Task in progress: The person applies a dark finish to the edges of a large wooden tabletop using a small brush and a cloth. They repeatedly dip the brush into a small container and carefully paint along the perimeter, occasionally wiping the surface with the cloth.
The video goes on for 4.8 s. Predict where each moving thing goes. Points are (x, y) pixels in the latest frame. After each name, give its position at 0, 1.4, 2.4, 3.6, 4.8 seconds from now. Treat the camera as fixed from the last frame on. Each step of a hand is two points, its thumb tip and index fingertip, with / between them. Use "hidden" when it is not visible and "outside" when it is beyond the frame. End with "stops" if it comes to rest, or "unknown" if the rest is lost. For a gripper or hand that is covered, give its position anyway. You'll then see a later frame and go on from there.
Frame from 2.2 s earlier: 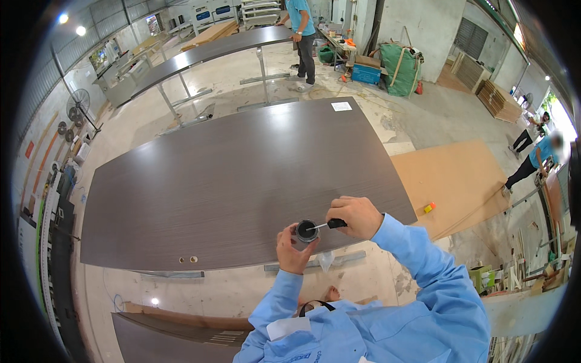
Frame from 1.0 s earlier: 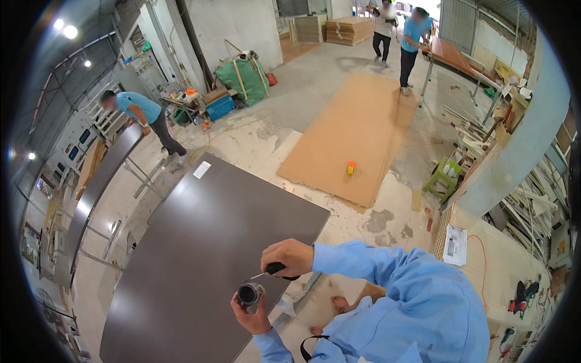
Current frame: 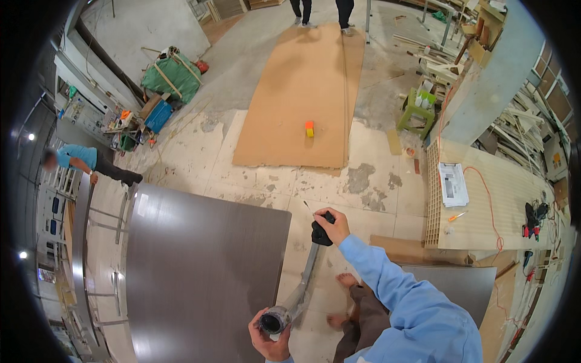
small jar of dark finish: (274, 320) (289, 327) (290, 338) outside outside
small thin brush: (310, 210) (298, 232) (294, 254) (286, 307) (281, 340)
black cloth: (321, 231) (313, 239) (310, 260) (300, 310) (296, 344)
left hand: (291, 323)/(261, 313) (307, 331)/(277, 319) (308, 341)/(277, 330) outside outside
right hand: (315, 216)/(316, 215) (301, 231)/(301, 228) (301, 258)/(299, 255) (292, 307)/(288, 304) (290, 339)/(286, 337)

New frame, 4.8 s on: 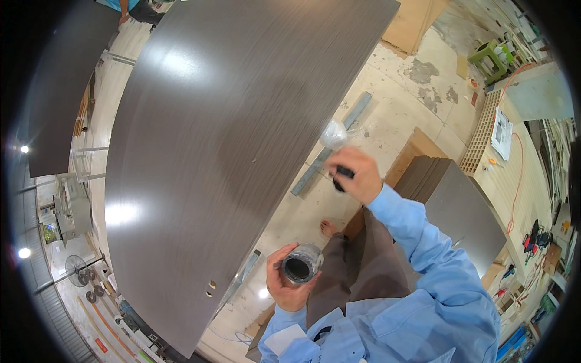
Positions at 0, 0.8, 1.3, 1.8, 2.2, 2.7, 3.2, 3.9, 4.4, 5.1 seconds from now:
small jar of dark finish: (300, 265) (283, 284) (289, 295) (288, 297) (291, 298) (280, 306) (266, 317) (254, 325) (256, 329) (251, 334)
small thin brush: (322, 163) (329, 155) (320, 152) (305, 185) (295, 203) (267, 248) (270, 252) (250, 278) (248, 284) (239, 291)
black cloth: (342, 177) (343, 184) (339, 178) (321, 202) (312, 218) (289, 256) (287, 261) (267, 288) (264, 293) (256, 300)
left hand: (322, 271)/(288, 251) (300, 289)/(272, 273) (307, 300)/(278, 282) (305, 301)/(275, 285) (310, 303)/(276, 288) (298, 310)/(266, 296) (282, 321)/(254, 307) (268, 330)/(244, 317) (269, 333)/(245, 320) (264, 338)/(241, 326)
right hand: (336, 167)/(334, 160) (335, 166)/(335, 162) (329, 165)/(331, 162) (312, 199)/(311, 192) (302, 216)/(301, 210) (285, 248)/(278, 245) (281, 252)/(277, 248) (264, 278)/(257, 277) (259, 285)/(254, 284) (251, 289)/(248, 289)

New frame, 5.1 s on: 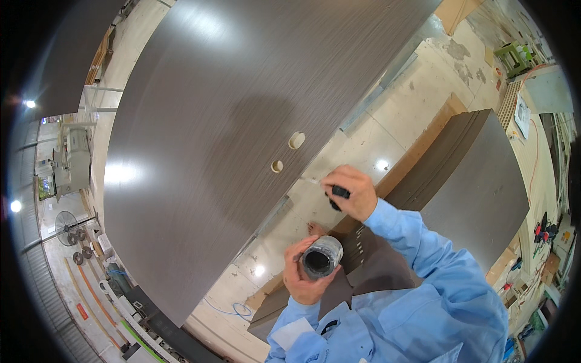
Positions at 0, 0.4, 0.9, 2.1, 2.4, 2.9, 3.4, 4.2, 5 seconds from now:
small jar of dark finish: (321, 258) (295, 268) (244, 271) (268, 282) (269, 281) (272, 278) (269, 280) (271, 291) (271, 291)
small thin brush: (313, 181) (303, 196) (324, 153) (324, 149) (323, 161) (348, 129) (321, 162) (294, 202) (290, 206)
black cloth: (338, 195) (323, 209) (340, 186) (339, 180) (337, 185) (361, 155) (335, 185) (316, 223) (308, 224)
left hand: (340, 266)/(308, 243) (312, 276)/(282, 256) (263, 276)/(233, 260) (286, 290)/(257, 269) (288, 289)/(258, 267) (289, 287)/(260, 265) (287, 289)/(257, 267) (286, 301)/(260, 278) (287, 299)/(260, 279)
right hand: (332, 179)/(331, 174) (317, 199)/(315, 195) (335, 169)/(337, 165) (330, 175)/(331, 165) (333, 170)/(332, 163) (353, 146)/(352, 139) (326, 179)/(325, 172) (313, 206)/(310, 201) (302, 222)/(293, 214)

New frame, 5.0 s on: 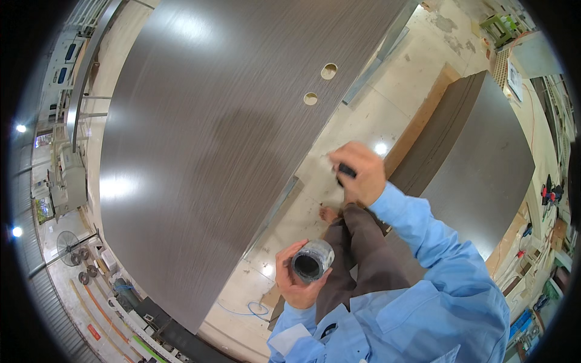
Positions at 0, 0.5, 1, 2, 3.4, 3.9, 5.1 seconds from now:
small jar of dark finish: (311, 261) (298, 268) (284, 279) (273, 280) (266, 288) (260, 292) (253, 302)
small thin brush: (323, 156) (313, 174) (317, 168) (314, 170) (309, 172) (265, 238) (281, 227)
black cloth: (345, 173) (336, 193) (336, 189) (332, 194) (325, 194) (288, 251) (298, 243)
left hand: (332, 269)/(297, 247) (319, 276)/(285, 254) (302, 288)/(271, 266) (291, 289)/(263, 266) (281, 296)/(256, 275) (279, 297)/(251, 278) (267, 309)/(244, 292)
right hand: (337, 174)/(329, 162) (334, 176)/(328, 168) (326, 191)/(319, 180) (322, 198)/(317, 186) (323, 185)/(318, 178) (287, 243)/(278, 236) (293, 238)/(285, 232)

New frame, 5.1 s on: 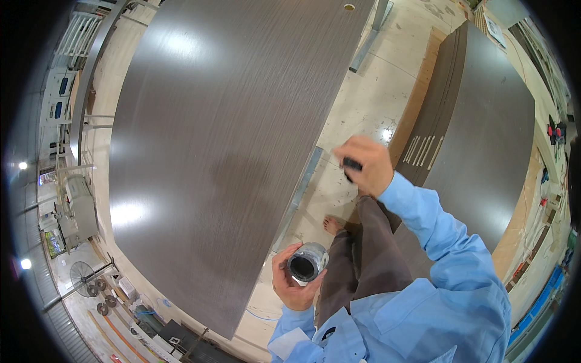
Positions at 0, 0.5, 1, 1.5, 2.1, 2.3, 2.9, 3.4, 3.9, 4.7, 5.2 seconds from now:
small jar of dark finish: (307, 263) (301, 255) (329, 230) (316, 246) (316, 250) (319, 247) (304, 276) (311, 272) (308, 278) (309, 283) (306, 289)
small thin brush: (329, 152) (326, 168) (342, 230) (328, 257) (332, 256) (327, 260) (330, 125) (331, 120) (338, 110) (318, 161) (297, 211)
black cloth: (351, 168) (354, 180) (357, 242) (352, 260) (365, 257) (354, 257) (355, 149) (350, 141) (355, 132) (339, 175) (324, 216)
left hand: (326, 270)/(292, 250) (323, 260)/(289, 240) (338, 238)/(318, 219) (327, 253)/(301, 242) (330, 257)/(301, 244) (332, 254)/(302, 240) (320, 280)/(294, 266) (327, 280)/(302, 260) (324, 284)/(297, 266) (324, 288)/(298, 271) (322, 294)/(296, 278)
right hand: (343, 166)/(336, 154) (345, 172)/(341, 161) (371, 234)/(364, 232) (360, 259)/(350, 257) (362, 261)/(360, 257) (362, 258)/(358, 255) (345, 138)/(345, 133) (338, 133)/(338, 129) (346, 120)/(349, 118) (328, 172)/(325, 166) (320, 207)/(314, 200)

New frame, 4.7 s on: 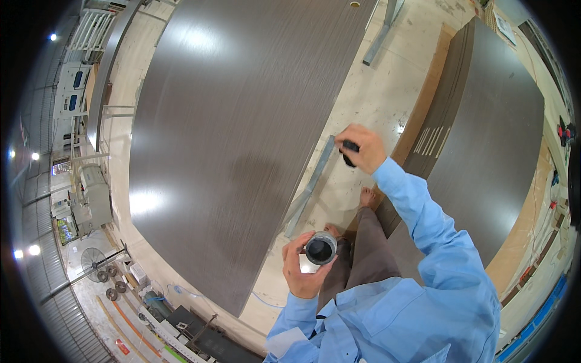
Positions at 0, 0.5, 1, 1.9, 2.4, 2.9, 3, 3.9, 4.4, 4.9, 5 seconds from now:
small jar of dark finish: (320, 250) (316, 255) (315, 267) (326, 255) (332, 246) (331, 249) (331, 251) (311, 274) (292, 293) (299, 295) (299, 296)
small thin brush: (330, 139) (311, 184) (319, 174) (353, 93) (337, 116) (319, 171) (321, 165) (297, 211) (307, 198) (300, 199) (306, 192)
black cloth: (350, 152) (335, 190) (339, 185) (368, 109) (354, 125) (336, 177) (341, 173) (321, 217) (320, 213) (321, 216) (324, 210)
left hand: (333, 257)/(310, 236) (331, 262)/(307, 243) (327, 274)/(305, 257) (338, 264)/(316, 243) (346, 254)/(325, 231) (343, 258)/(323, 235) (342, 260)/(322, 238) (324, 281)/(303, 262) (304, 298)/(283, 284) (310, 300)/(290, 286) (312, 300)/(291, 287)
right hand: (339, 149)/(337, 143) (332, 181)/(326, 174) (327, 186)/(323, 178) (358, 98)/(359, 95) (350, 124)/(346, 117) (334, 169)/(330, 162) (334, 165)/(332, 158) (320, 204)/(312, 200) (311, 214)/(307, 207) (318, 207)/(312, 200) (318, 206)/(313, 200)

